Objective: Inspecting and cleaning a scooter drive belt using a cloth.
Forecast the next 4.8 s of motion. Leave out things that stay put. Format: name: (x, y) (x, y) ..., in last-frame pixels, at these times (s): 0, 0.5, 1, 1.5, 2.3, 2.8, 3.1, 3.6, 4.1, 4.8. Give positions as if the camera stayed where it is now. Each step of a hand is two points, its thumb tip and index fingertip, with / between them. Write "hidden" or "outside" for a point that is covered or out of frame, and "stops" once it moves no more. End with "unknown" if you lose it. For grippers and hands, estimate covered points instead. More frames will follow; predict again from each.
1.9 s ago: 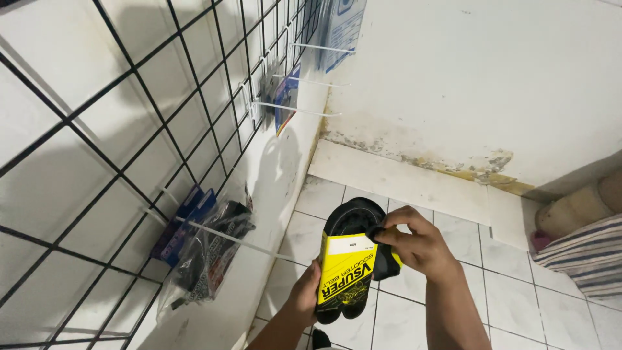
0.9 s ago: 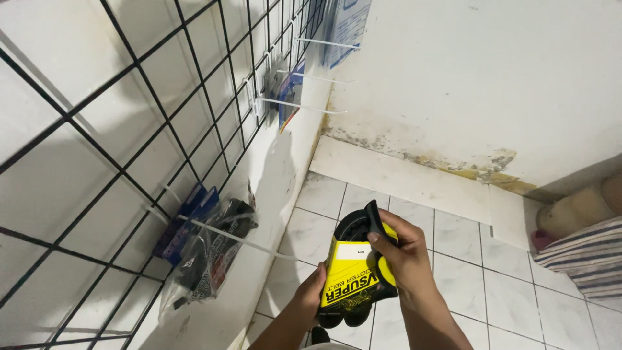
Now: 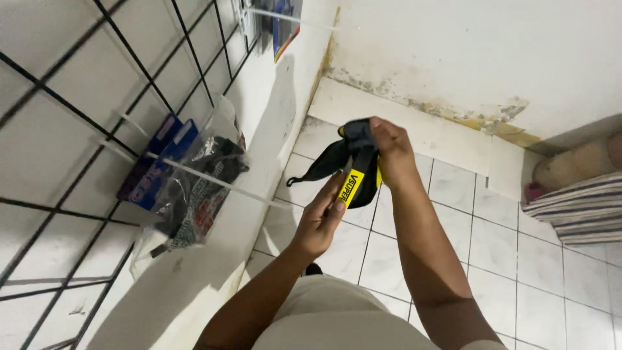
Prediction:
scooter belt in yellow sleeve: (351, 183) (345, 181) (351, 198) (336, 175) (345, 188) (345, 198) (350, 194) (337, 180) (347, 193) (354, 217)
yellow and gray cloth: (354, 148) (346, 145) (334, 164) (368, 134) (382, 197) (379, 201) (381, 180) (360, 169) (380, 223) (392, 240)
left hand: (344, 205)/(347, 175) (348, 212)/(345, 180) (357, 234)/(362, 211) (351, 205)/(347, 174) (351, 222)/(354, 195) (348, 233)/(351, 203) (356, 229)/(361, 200) (350, 211)/(350, 181) (354, 228)/(361, 203) (356, 247)/(368, 229)
right hand: (373, 120)/(357, 137) (365, 150)/(348, 129) (382, 130)/(354, 129) (355, 169)/(342, 147) (381, 131)/(346, 146) (379, 153)/(366, 166) (380, 149)/(366, 154) (365, 166)/(349, 152) (392, 147)/(372, 164) (380, 172)/(367, 183)

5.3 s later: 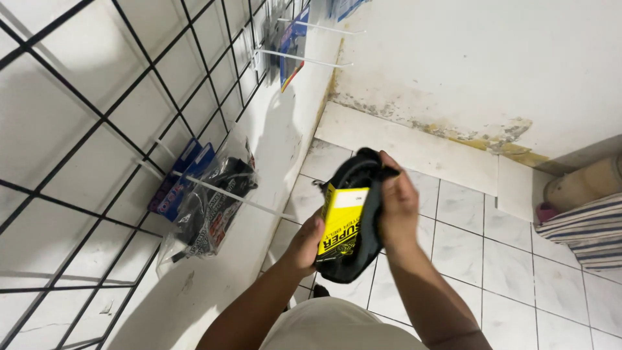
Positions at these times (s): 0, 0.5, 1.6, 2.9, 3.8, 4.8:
scooter belt in yellow sleeve: (345, 218) (343, 212) (345, 218) (338, 212) (324, 198) (317, 179)
yellow and gray cloth: (371, 222) (379, 212) (378, 218) (373, 220) (358, 216) (343, 238)
left hand: (322, 223)/(346, 205) (315, 215)/(339, 204) (323, 218)/(346, 204) (313, 214)/(335, 197) (292, 194)/(328, 193) (284, 177)/(326, 171)
right hand: (387, 176)/(382, 155) (380, 194)/(376, 182) (366, 189)/(360, 192) (371, 175)/(366, 175) (355, 191)/(351, 183) (346, 227)/(336, 218)

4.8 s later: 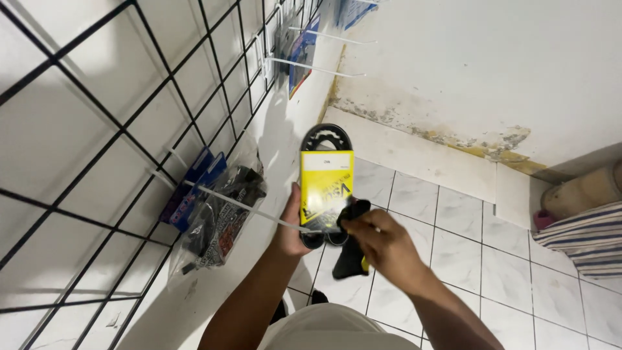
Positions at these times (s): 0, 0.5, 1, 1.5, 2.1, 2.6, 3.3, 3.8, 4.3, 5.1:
scooter belt in yellow sleeve: (326, 187) (343, 191) (342, 186) (342, 181) (328, 184) (343, 184) (335, 194) (344, 183) (332, 188) (321, 184)
yellow and gray cloth: (352, 245) (364, 232) (364, 231) (354, 257) (334, 262) (340, 254) (353, 233) (348, 243) (338, 260) (353, 238)
left hand: (293, 184)/(334, 178) (314, 187)/(343, 192) (314, 179)/(349, 184) (310, 185)/(342, 192) (293, 180)/(341, 179) (313, 181)/(349, 184) (316, 192)/(347, 194) (313, 190)/(341, 194) (294, 188)/(342, 186) (313, 209)/(317, 190)
right hand: (355, 235)/(346, 225) (341, 234)/(332, 230) (336, 234)/(323, 231) (332, 207)/(321, 199) (345, 233)/(326, 222) (328, 225)/(317, 221) (348, 181)/(340, 170) (332, 212)/(322, 203) (344, 231)/(336, 222) (353, 223)/(348, 213)

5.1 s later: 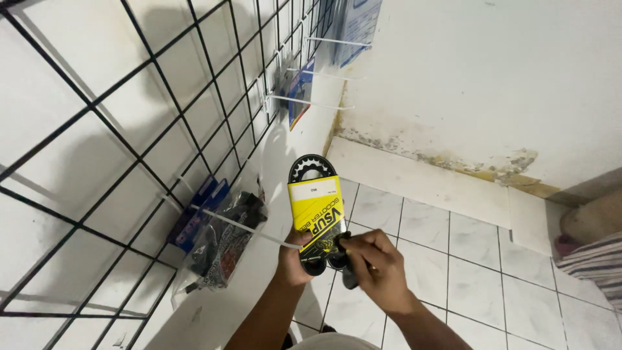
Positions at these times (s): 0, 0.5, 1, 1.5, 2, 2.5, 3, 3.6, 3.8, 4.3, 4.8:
scooter belt in yellow sleeve: (318, 214) (329, 220) (341, 226) (333, 217) (337, 218) (333, 211) (325, 204) (335, 209) (325, 211) (345, 208) (336, 202)
yellow and gray cloth: (349, 266) (366, 264) (349, 278) (339, 279) (350, 224) (353, 230) (340, 239) (338, 250) (345, 253) (352, 255) (341, 249)
left hand: (311, 239)/(314, 220) (320, 232)/(330, 214) (326, 234)/(326, 203) (328, 228)/(315, 197) (325, 224)/(323, 194) (319, 228)/(336, 222) (291, 214)/(335, 207) (304, 218)/(343, 202) (294, 222)/(332, 206) (314, 230)/(337, 225) (310, 226)/(332, 225)
right hand: (349, 252)/(343, 242) (354, 222)/(350, 208) (362, 212)/(360, 199) (350, 240)/(347, 227) (349, 243)/(342, 228) (327, 232)/(329, 195) (321, 276)/(320, 249) (325, 283)/(311, 269) (343, 281)/(329, 264) (328, 266)/(326, 232) (328, 248)/(326, 212)

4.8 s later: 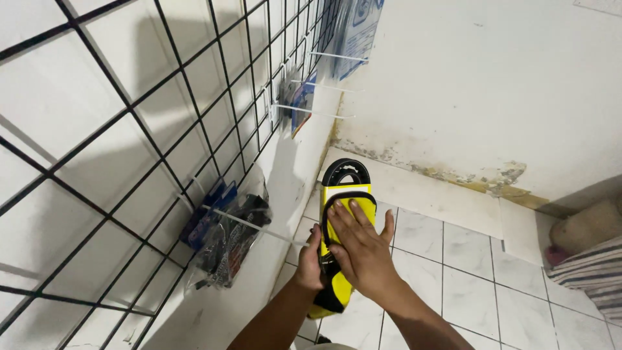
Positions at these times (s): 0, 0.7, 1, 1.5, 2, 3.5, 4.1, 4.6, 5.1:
scooter belt in yellow sleeve: (338, 206) (339, 200) (344, 193) (346, 197) (341, 200) (337, 216) (331, 217) (332, 205) (334, 209)
yellow and gray cloth: (345, 248) (342, 255) (344, 248) (350, 257) (342, 249) (355, 238) (352, 235) stops
left hand: (313, 229)/(334, 228) (317, 234)/(335, 228) (322, 239)/(336, 229) (317, 231)/(338, 227) (321, 233)/(335, 225) (319, 226)/(343, 225) (314, 227)/(339, 222) (310, 217)/(333, 213) (311, 220)/(336, 214)
right hand: (332, 247)/(331, 212) (316, 259)/(319, 221) (320, 246)/(327, 207) (324, 254)/(330, 214) (315, 263)/(316, 225) (345, 241)/(343, 208) (343, 233)/(339, 200) (348, 243)/(342, 212) (349, 243)/(349, 209)

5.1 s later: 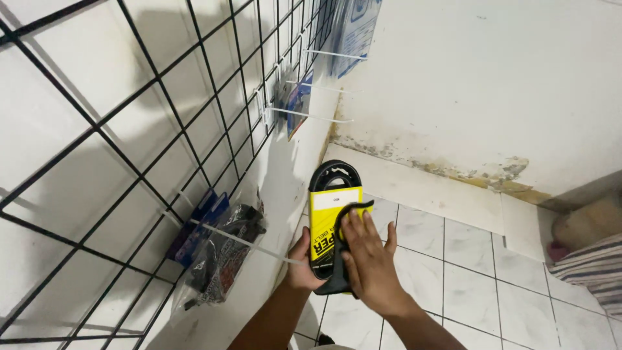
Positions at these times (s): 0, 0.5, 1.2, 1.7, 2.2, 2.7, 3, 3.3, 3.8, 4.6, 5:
scooter belt in yellow sleeve: (330, 218) (322, 213) (355, 233) (342, 249) (350, 240) (347, 242) (350, 244) (348, 248) (346, 245) (353, 249) (348, 251)
yellow and gray cloth: (346, 245) (338, 267) (414, 242) (384, 259) (376, 244) (375, 255) (399, 255) (392, 251) (381, 254) (394, 256) (388, 242)
left hand: (306, 229)/(332, 223) (296, 227)/(322, 219) (327, 254)/(306, 227) (337, 251)/(328, 243) (338, 248)/(334, 243) (335, 249)/(330, 246) (342, 254)/(334, 247) (336, 256)/(331, 251) (330, 255)/(329, 252) (334, 259)/(331, 260) (336, 261)/(332, 254)
right hand: (345, 255)/(345, 220) (347, 243)/(352, 206) (389, 231)/(385, 218) (367, 235)/(360, 228) (385, 227)/(377, 211) (387, 217)/(386, 222) (379, 222)/(374, 214) (376, 238)/(366, 223) (383, 229)/(374, 209) (404, 215)/(397, 209) (378, 241)/(365, 224)

